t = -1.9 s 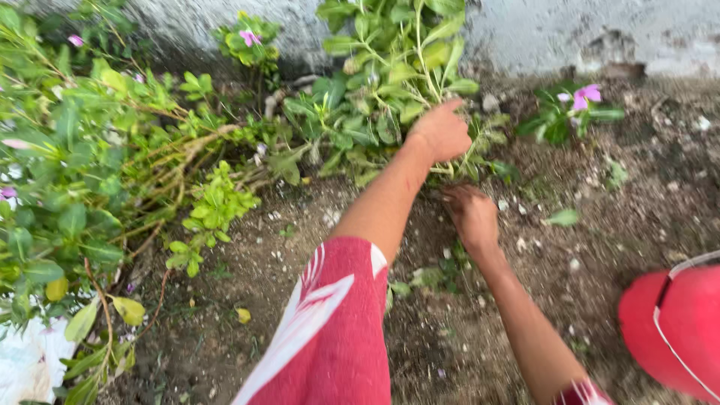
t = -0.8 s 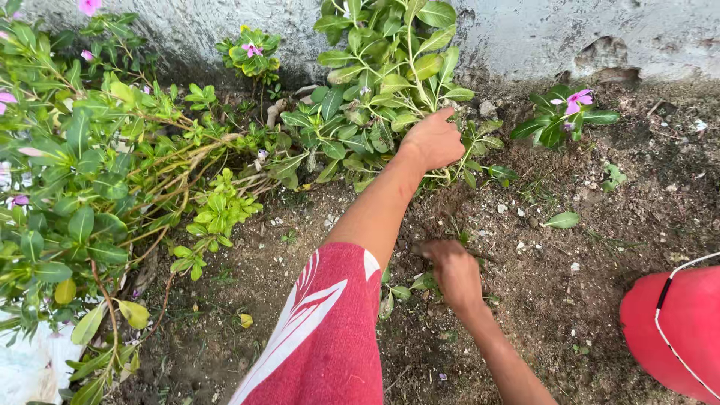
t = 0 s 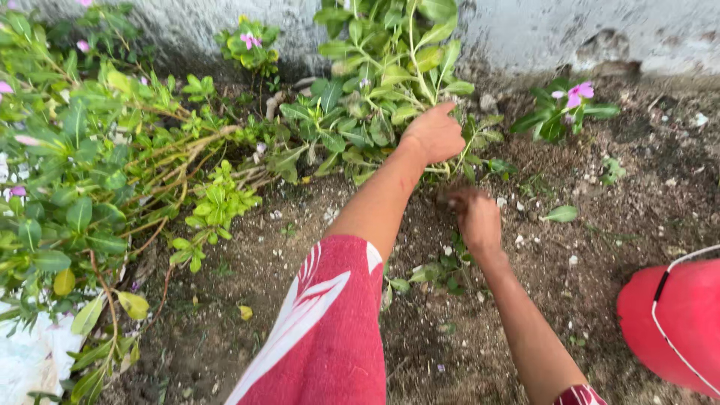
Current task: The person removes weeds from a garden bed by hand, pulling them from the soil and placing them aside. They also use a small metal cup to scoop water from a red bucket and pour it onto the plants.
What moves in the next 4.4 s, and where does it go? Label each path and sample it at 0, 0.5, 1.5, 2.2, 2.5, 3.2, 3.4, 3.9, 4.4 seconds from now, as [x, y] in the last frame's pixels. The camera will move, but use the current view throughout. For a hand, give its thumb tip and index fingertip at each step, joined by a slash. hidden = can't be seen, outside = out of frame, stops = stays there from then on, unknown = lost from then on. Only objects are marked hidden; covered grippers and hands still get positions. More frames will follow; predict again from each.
leafy periwinkle plant with pink flowers: [401, 71] [395, 69] [397, 67] [393, 68] [395, 69] [395, 70] [394, 71] [351, 149] [339, 182]
small flat gray stone: [447, 200] [440, 199] [423, 201] [421, 200] [420, 200] [455, 187] [468, 187] hidden hidden
left hand: [440, 145]/[432, 153] [439, 145]/[430, 153] [440, 142]/[433, 151] [437, 144]/[430, 152] [440, 144]/[432, 153] [435, 147]/[429, 153] [435, 152]/[429, 157] [426, 187]/[425, 173] [414, 176]/[425, 170]
right hand: [468, 207]/[451, 198] [461, 204]/[440, 189] [438, 208]/[419, 193] [394, 204]/[400, 198] [433, 208]/[420, 192] [479, 202]/[468, 189] [483, 188]/[476, 177] [466, 200]/[465, 181] [412, 208]/[408, 200]

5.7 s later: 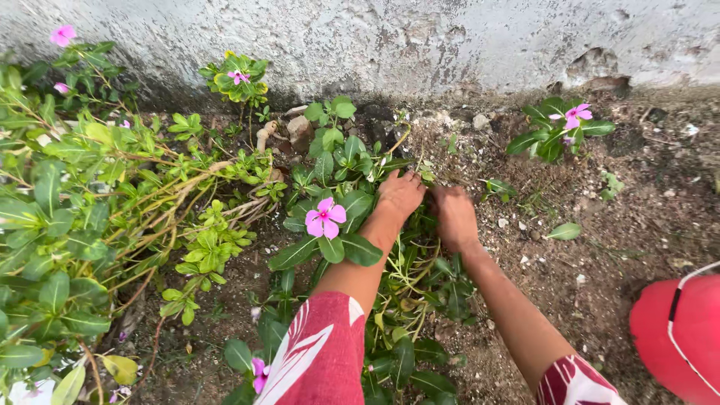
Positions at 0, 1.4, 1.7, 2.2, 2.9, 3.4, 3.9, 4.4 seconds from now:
leafy periwinkle plant with pink flowers: [354, 253] [352, 277] [359, 274] [356, 274] [351, 265] [352, 269] [356, 273] [360, 263]
small flat gray stone: hidden [435, 199] [464, 190] [469, 183] [459, 178] [453, 176] [455, 185] hidden
left hand: [417, 191]/[418, 186] [406, 248]/[419, 240] [409, 236]/[410, 235] [406, 243]/[407, 241] [390, 231]/[406, 194] [403, 213]/[408, 199] [403, 242]/[415, 239] [403, 233]/[403, 232]
right hand: [439, 209]/[432, 192] [449, 207]/[439, 193] [470, 197]/[464, 183] [472, 191]/[464, 183] [423, 220]/[421, 214] [465, 189]/[453, 174] [465, 196]/[462, 191] [467, 210]/[460, 206]

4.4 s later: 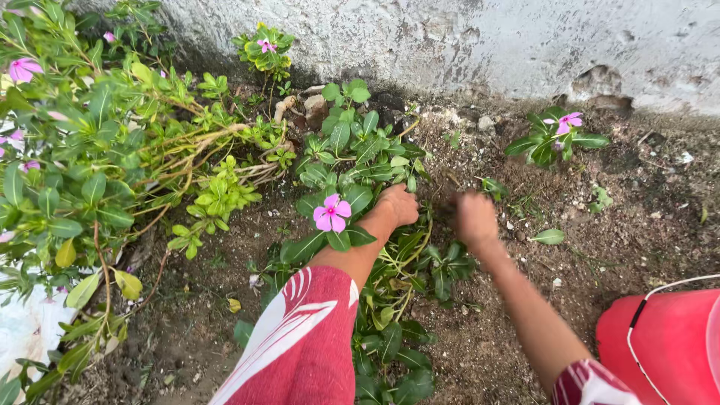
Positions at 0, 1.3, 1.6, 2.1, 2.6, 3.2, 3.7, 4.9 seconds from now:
left hand: [401, 220]/[402, 220] [400, 219]/[404, 220] [405, 212]/[423, 207] [401, 198]/[416, 186] [394, 193]/[405, 182] [402, 194]/[413, 181] [414, 191]/[424, 178] [406, 193]/[425, 175]
right hand: [464, 205]/[457, 202] [458, 191]/[464, 188] [450, 207]/[458, 191] [449, 197]/[441, 189] [435, 200]/[433, 198] [439, 197]/[436, 180] [446, 190]/[445, 179] [464, 194]/[463, 187]

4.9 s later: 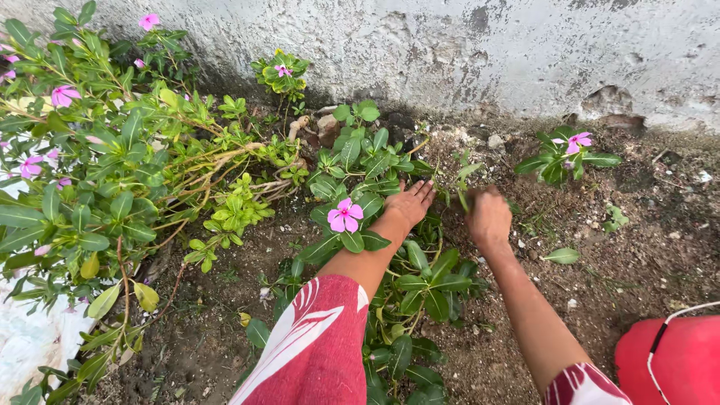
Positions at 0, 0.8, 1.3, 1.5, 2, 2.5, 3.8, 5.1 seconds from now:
leafy periwinkle plant with pink flowers: [369, 247] [358, 250] [357, 250] [358, 248] [360, 251] [366, 247] [381, 246] [357, 267]
small flat gray stone: hidden [447, 203] [422, 215] hidden hidden hidden hidden hidden
left hand: [413, 208]/[433, 190] [405, 192]/[420, 167] [405, 194]/[420, 172] [406, 194]/[423, 172] [410, 195]/[425, 173] [417, 201]/[432, 182] [422, 210]/[441, 169] [418, 222]/[416, 181]
right hand: [471, 209]/[470, 202] [451, 201]/[448, 198] [424, 216]/[424, 209] [425, 221]/[424, 216] [456, 191]/[455, 186] [476, 212]/[478, 207] [474, 236]/[488, 239] [460, 197]/[463, 184]

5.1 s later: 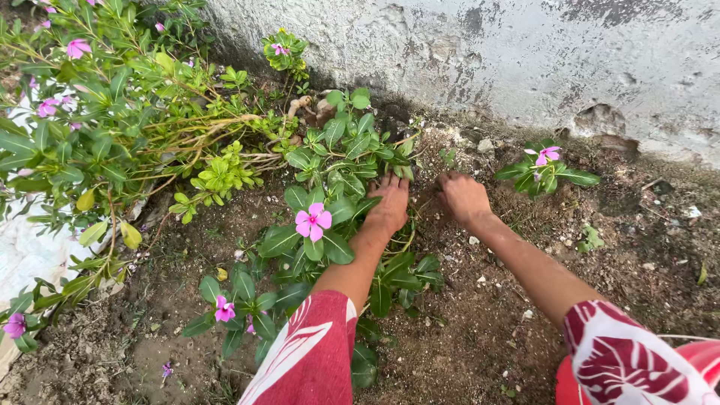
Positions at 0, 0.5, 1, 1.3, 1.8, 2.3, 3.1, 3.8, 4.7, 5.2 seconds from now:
leafy periwinkle plant with pink flowers: [332, 247] [330, 248] [331, 245] [330, 248] [331, 246] [333, 254] [330, 253] [353, 251] stops
small flat gray stone: hidden hidden [409, 208] [423, 193] hidden hidden [433, 201] hidden [452, 225] [452, 225]
left hand: [399, 214]/[403, 174] [399, 216]/[401, 169] [398, 214]/[399, 166] [393, 216]/[398, 167] [398, 214]/[394, 166] [400, 218]/[399, 168] [412, 233]/[400, 173] [440, 239]/[439, 186] outside outside/[680, 393]
right hand: [442, 195]/[447, 183] [458, 197]/[449, 191] [407, 215]/[413, 207] [420, 202]/[423, 189] [463, 195]/[456, 194] [453, 206]/[454, 202] [443, 206]/[437, 197] [462, 222]/[451, 189] outside [674, 401]/[686, 389]

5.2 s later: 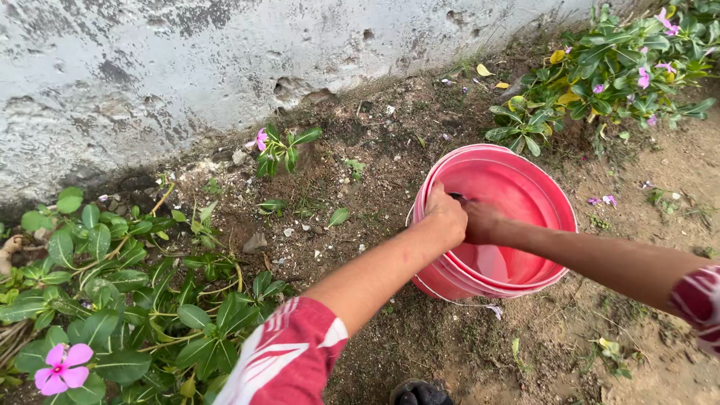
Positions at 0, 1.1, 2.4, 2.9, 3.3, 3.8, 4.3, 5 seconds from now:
small metal cup: [457, 200] [482, 167] [228, 198] [216, 203] [216, 201] [206, 203] [205, 197] [193, 202]
left hand: [453, 235]/[449, 228] [505, 202]/[471, 161] [228, 199]/[227, 190] [219, 207]/[223, 209] [214, 200]/[214, 205] [209, 207]/[213, 207] [211, 199]/[213, 201] [215, 221]/[183, 196]
right hand: [455, 234]/[456, 221] [485, 183]/[502, 169] [226, 216]/[216, 198] [218, 227]/[215, 204] [219, 219]/[201, 198] [202, 227]/[184, 202] [202, 216]/[181, 198] [201, 200]/[206, 195]

